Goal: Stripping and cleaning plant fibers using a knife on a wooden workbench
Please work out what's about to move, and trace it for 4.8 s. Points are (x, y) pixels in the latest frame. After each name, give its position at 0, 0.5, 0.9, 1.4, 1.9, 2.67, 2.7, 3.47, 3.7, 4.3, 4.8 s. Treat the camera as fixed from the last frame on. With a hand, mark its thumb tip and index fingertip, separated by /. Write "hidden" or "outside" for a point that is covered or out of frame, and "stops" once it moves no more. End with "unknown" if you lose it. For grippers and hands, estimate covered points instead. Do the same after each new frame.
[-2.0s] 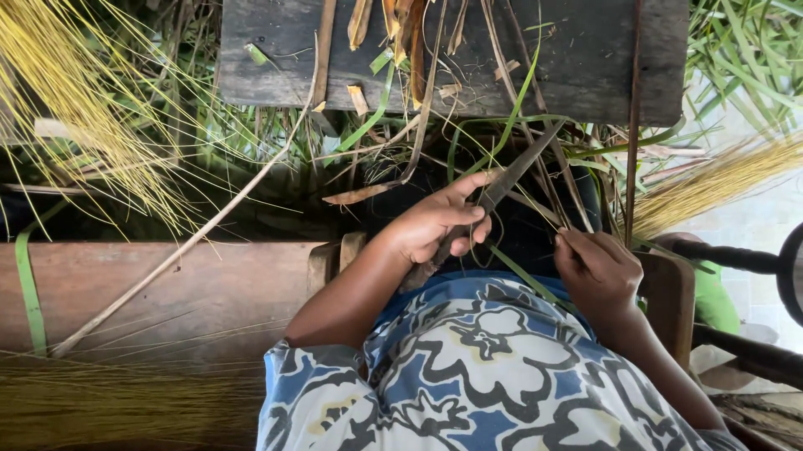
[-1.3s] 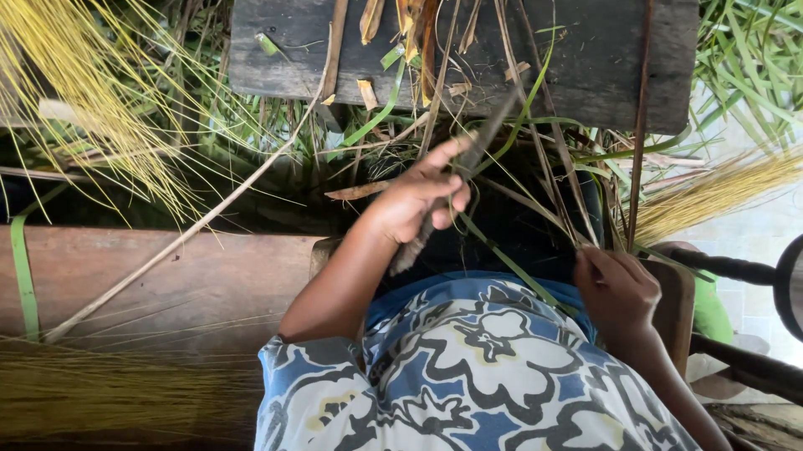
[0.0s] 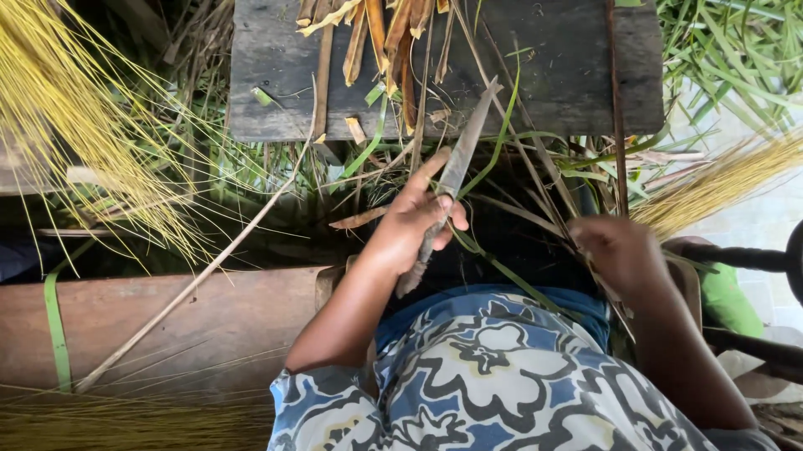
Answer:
knife with dark handle: (449, 185) (504, 229) (516, 241) (517, 229) (459, 192) (449, 187) (461, 191) (484, 207) (482, 214) (484, 214) (455, 190)
thin yellow-green leaf midrib: (571, 244) (659, 205) (580, 199) (528, 202) (524, 193) (518, 194) (519, 195) (489, 178) (490, 182) (488, 183) (494, 192)
left hand: (449, 200)/(448, 153) (491, 248)/(499, 244) (508, 259)/(528, 209) (510, 246)/(532, 200) (459, 200)/(460, 157) (453, 200)/(447, 156) (463, 210)/(459, 162) (477, 223)/(485, 178) (476, 226)/(484, 181) (480, 227)/(488, 181) (454, 205)/(458, 159)
right hand: (577, 233)/(571, 223) (707, 182)/(686, 199) (607, 199)/(627, 200) (556, 221)/(569, 221) (568, 207)/(550, 211) (555, 223)/(551, 215) (552, 224)/(549, 214) (540, 227)/(537, 215) (543, 228)/(540, 214) (544, 236)/(540, 227) (558, 241)/(549, 233)

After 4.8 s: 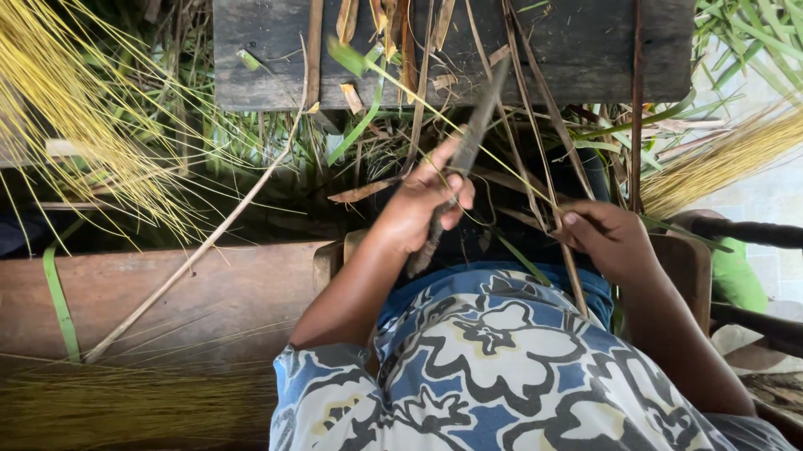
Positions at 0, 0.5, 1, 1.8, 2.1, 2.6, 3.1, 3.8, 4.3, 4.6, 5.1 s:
knife with dark handle: (460, 165) (490, 188) (493, 191) (451, 165) (510, 212) (442, 168) (493, 198) (497, 203) (500, 202) (481, 184) (466, 183)
thin yellow-green leaf midrib: (502, 165) (500, 162) (519, 185) (515, 185) (522, 199) (515, 193) (514, 191) (514, 199) (517, 205) (513, 205) (497, 214)
left hand: (459, 182)/(464, 131) (487, 203)/(495, 157) (485, 207)/(495, 160) (455, 173)/(449, 126) (501, 229)/(510, 180) (449, 173)/(447, 126) (488, 211)/(501, 166) (492, 216)/(507, 171) (491, 224)/(508, 176) (473, 203)/(485, 160) (476, 208)/(476, 190)
right hand: (568, 220)/(559, 210) (526, 191)/(517, 191) (528, 200)/(517, 186) (528, 197)/(515, 192) (522, 199)/(520, 192) (529, 208)/(524, 202) (525, 202)/(517, 194) (528, 209)/(516, 204) (527, 214)/(513, 211) (528, 216)/(514, 218) (530, 220)/(511, 208)

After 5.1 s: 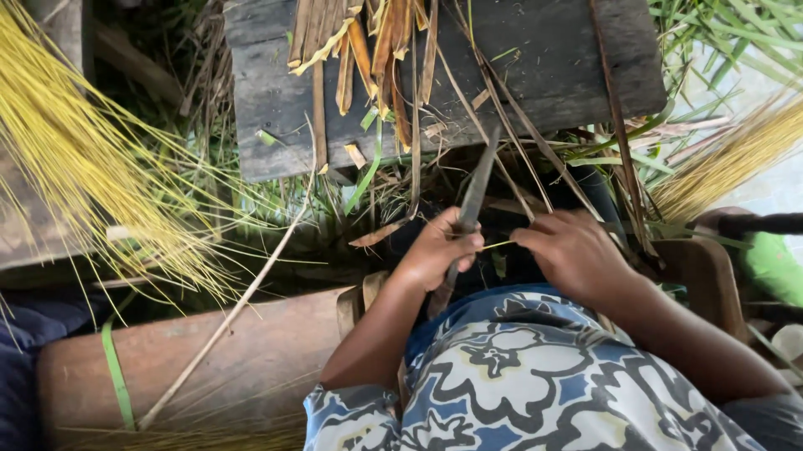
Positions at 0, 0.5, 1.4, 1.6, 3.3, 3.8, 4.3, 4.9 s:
knife with dark handle: (467, 219) (470, 225) (492, 227) (503, 232) (518, 252) (521, 247) (550, 253) (486, 227)
thin yellow-green leaf midrib: (499, 244) (595, 129) (663, 146) (726, 136) hidden hidden hidden hidden
left hand: (479, 241)/(477, 225) (492, 239)/(483, 229) (506, 244)/(499, 243) (514, 248)/(506, 248) (525, 267)/(519, 268) (529, 260)/(522, 263) (553, 267)/(537, 255) (465, 270)/(451, 252)
right hand: (531, 247)/(511, 237) (522, 233)/(530, 238) (640, 167)/(634, 156) (714, 153)/(701, 149) outside unknown

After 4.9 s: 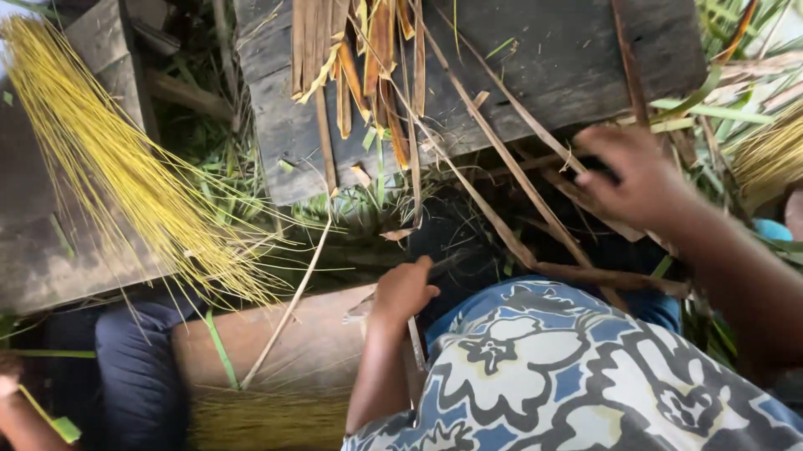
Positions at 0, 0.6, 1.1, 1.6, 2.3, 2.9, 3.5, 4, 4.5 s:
knife with dark handle: (461, 249) (387, 225) (379, 219) (370, 211) (379, 226) (533, 233) (536, 233) (543, 210) (518, 197)
long dried brown palm leaflet: (324, 125) (324, 125) (313, 112) (310, 110) (382, 193) (297, 95) (298, 105) (337, 84) (406, 87)
left hand: (436, 294)/(424, 275) (396, 243)/(381, 236) (319, 159)/(305, 154) (391, 202)/(388, 220) (387, 226)/(399, 232) (519, 247)/(537, 221) (527, 246)/(540, 210) (526, 227)/(536, 222) (510, 225)/(518, 208)
right hand: (581, 178)/(577, 138) (536, 200)/(530, 189) (538, 187)/(530, 176) (477, 203)/(466, 208) (562, 259)/(566, 264) (539, 232)/(534, 249) (546, 242)/(563, 244) (538, 229)/(541, 232) (541, 233)/(521, 225)

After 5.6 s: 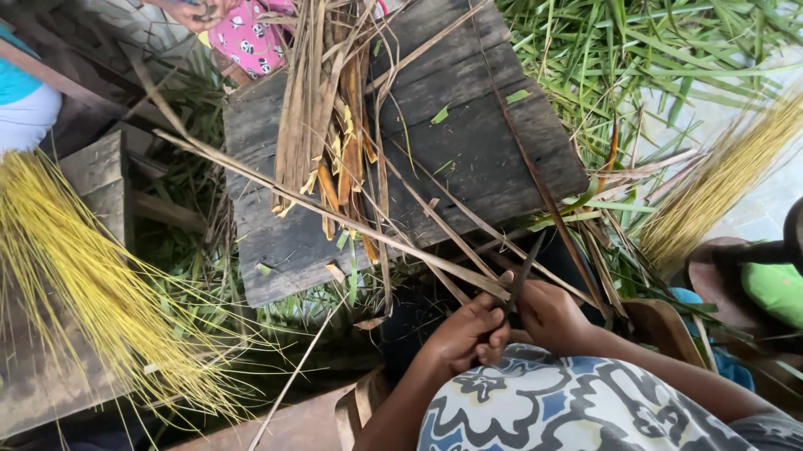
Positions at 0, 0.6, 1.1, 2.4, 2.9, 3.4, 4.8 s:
knife with dark handle: (514, 291) (527, 288) (525, 314) (521, 297) (513, 267) (499, 264) (506, 269)
long dried brown palm leaflet: (333, 215) (310, 222) (360, 155) (409, 183) (391, 191) (396, 149) (388, 162)
left hand: (504, 312)/(510, 279) (509, 310)/(516, 313) (505, 333)/(518, 297) (507, 310)/(516, 272) (500, 292)/(505, 269) (486, 286)/(488, 257) (499, 295)/(505, 281)
right hand: (522, 302)/(519, 304) (528, 298)/(521, 301) (532, 304)/(536, 320) (530, 293)/(529, 306) (519, 283)/(513, 303) (512, 287)/(502, 285) (503, 298)/(507, 306)

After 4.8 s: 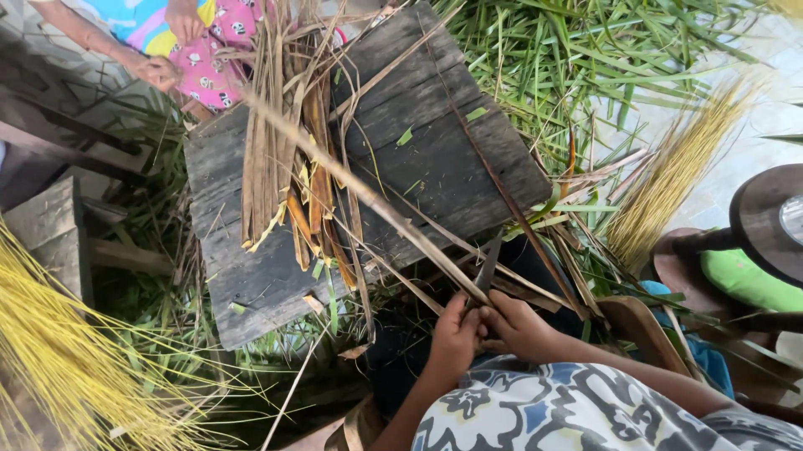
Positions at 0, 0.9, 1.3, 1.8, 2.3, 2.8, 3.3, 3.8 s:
knife with dark handle: (483, 282) (483, 285) (484, 289) (477, 288) (487, 300) (488, 298) (477, 299) (492, 301)
long dried brown palm leaflet: (358, 188) (353, 199) (324, 217) (325, 229) (343, 214) (342, 223) (353, 254) (351, 225)
left hand: (479, 309)/(484, 294) (480, 312)/(483, 299) (477, 312)/(483, 311) (470, 312)/(477, 298) (485, 324)/(486, 314) (482, 322)/(485, 304) (474, 323)/(477, 320) (484, 329)/(495, 317)
right hand: (483, 311)/(488, 318) (485, 315)/(487, 319) (487, 316)/(497, 322) (491, 323)/(505, 328) (486, 331)/(486, 327) (489, 331)/(498, 328) (494, 334)/(498, 333) (499, 327)/(507, 333)

